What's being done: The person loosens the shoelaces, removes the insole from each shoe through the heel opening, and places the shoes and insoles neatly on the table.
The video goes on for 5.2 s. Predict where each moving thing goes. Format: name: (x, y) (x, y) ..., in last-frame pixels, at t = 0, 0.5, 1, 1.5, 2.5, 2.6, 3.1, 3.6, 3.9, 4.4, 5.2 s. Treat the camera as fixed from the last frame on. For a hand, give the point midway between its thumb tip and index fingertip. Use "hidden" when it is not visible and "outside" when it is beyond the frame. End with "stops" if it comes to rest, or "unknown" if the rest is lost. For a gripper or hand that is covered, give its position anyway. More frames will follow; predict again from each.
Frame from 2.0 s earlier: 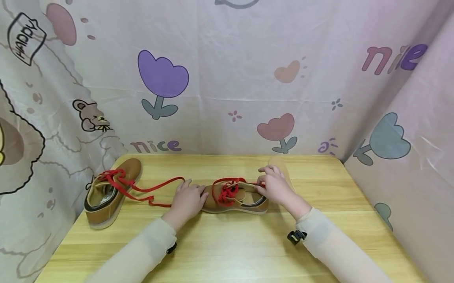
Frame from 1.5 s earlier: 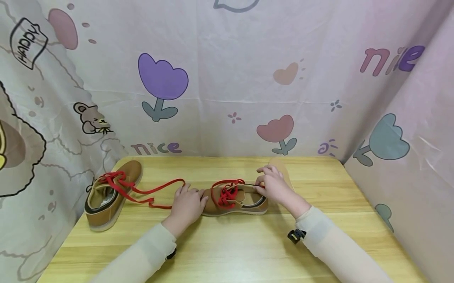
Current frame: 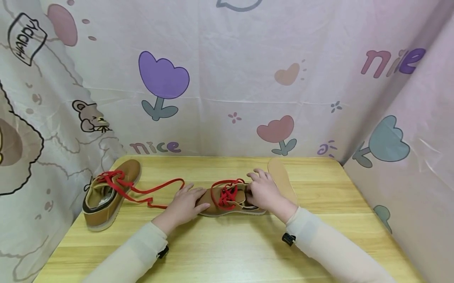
tan insole: hidden hidden hidden (247, 198) (247, 196) (248, 194) (249, 193) (252, 189) (260, 185) (271, 191) (288, 186)
right hand: (245, 198) (244, 198) (245, 199) (248, 190) (244, 191) (246, 188) (246, 187) (251, 182) (261, 180) (275, 186) (291, 184)

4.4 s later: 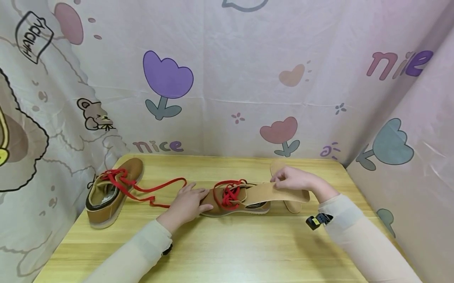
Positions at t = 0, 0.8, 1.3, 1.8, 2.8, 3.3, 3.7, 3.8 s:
tan insole: (273, 193) (290, 188) (306, 181) (318, 176) (317, 181) (313, 186) stops
right hand: (277, 187) (294, 185) (310, 181) (320, 177) (324, 183) (321, 191) (326, 188) (325, 187)

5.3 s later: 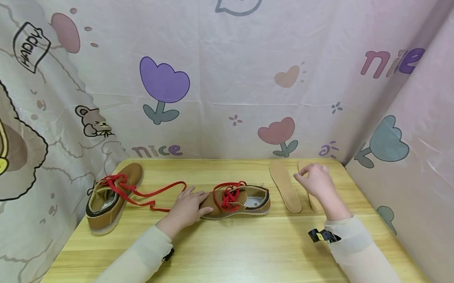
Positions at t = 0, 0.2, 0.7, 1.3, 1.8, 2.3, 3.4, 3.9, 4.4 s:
left hand: (206, 203) (206, 203) (206, 203) (206, 198) (206, 191) (202, 196) (209, 190) (210, 183) (213, 178)
right hand: (294, 178) (287, 181) (272, 188) (262, 196) (261, 201) (255, 195) (243, 197) (238, 204) (231, 205)

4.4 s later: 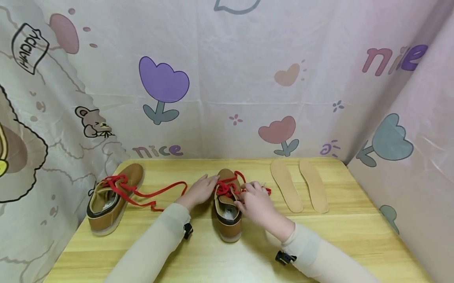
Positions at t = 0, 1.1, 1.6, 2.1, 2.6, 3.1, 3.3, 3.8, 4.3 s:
brown shoe with red laces: (228, 205) (228, 206) (228, 205) (228, 206) (224, 205) (209, 201) (201, 201) (180, 199) (168, 199)
left hand: (213, 178) (222, 182) (231, 186) (240, 194) (234, 197) (216, 193) (207, 192) (185, 190) (173, 191)
right hand: (232, 205) (241, 204) (249, 202) (261, 201) (270, 196) (279, 193) (281, 192) (290, 187) (296, 182)

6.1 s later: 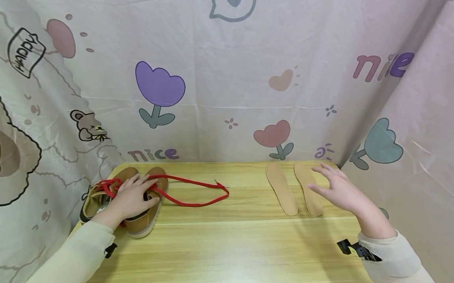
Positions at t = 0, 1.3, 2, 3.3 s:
left hand: (152, 191) (169, 185) (187, 186) unknown
right hand: (308, 178) (294, 178) (277, 179) unknown

